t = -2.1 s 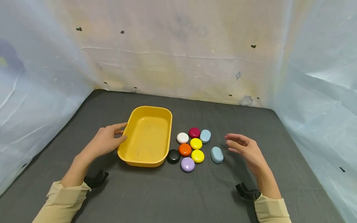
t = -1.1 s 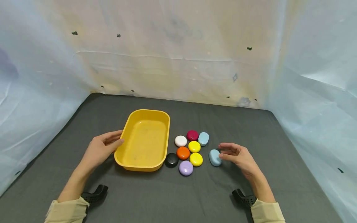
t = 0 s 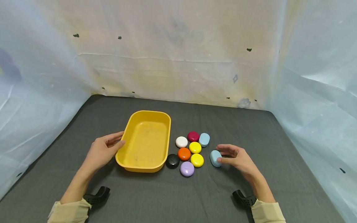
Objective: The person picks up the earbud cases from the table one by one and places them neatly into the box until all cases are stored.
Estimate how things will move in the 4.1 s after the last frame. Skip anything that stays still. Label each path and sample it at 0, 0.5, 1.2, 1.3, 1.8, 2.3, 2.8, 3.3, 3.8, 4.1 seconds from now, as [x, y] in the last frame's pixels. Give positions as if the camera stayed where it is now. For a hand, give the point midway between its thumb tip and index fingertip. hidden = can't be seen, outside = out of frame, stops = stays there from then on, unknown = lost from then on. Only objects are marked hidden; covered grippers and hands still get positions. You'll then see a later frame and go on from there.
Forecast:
light blue oval earbud case: [216, 159] [216, 159] [216, 158] [216, 159] [216, 158] [216, 157] [217, 154] [219, 152] [219, 145] [213, 135]
right hand: [215, 154] [214, 156] [214, 159] [214, 160] [213, 160] [213, 159] [215, 155] [216, 154] [217, 146] [210, 136]

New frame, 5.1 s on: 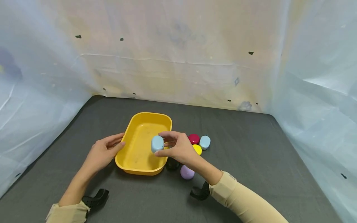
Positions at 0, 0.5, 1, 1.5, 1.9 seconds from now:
light blue oval earbud case: [157, 144] [145, 154] [140, 154] [138, 163] [149, 155]
right hand: [154, 145] [140, 155] [135, 155] [137, 152] [151, 138]

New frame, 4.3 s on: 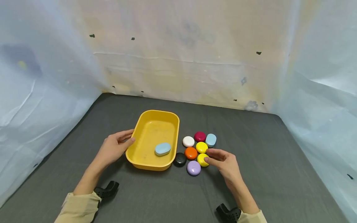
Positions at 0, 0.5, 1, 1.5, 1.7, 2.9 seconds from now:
round yellow earbud case: [204, 160] [204, 160] [203, 160] [203, 160] [203, 160] [201, 145]
right hand: [203, 156] [202, 158] [200, 160] [201, 161] [200, 162] [199, 146]

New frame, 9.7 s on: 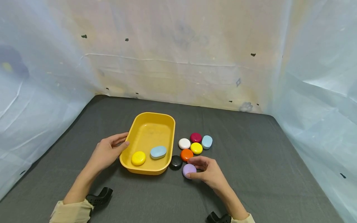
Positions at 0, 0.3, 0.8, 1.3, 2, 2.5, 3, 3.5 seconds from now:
round lavender earbud case: [189, 171] [189, 171] [189, 171] [190, 169] [194, 163] [195, 161] [193, 155] [190, 147]
right hand: [185, 168] [185, 172] [185, 173] [187, 169] [190, 164] [191, 161] [188, 155] [186, 148]

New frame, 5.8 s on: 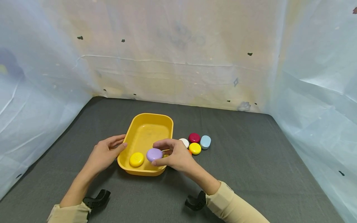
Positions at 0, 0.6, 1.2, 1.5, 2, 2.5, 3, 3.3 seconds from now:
round lavender earbud case: [155, 155] [150, 166] stops
right hand: [150, 155] [159, 146] [169, 141] [172, 140] [184, 138] [200, 132] [203, 134] [203, 137]

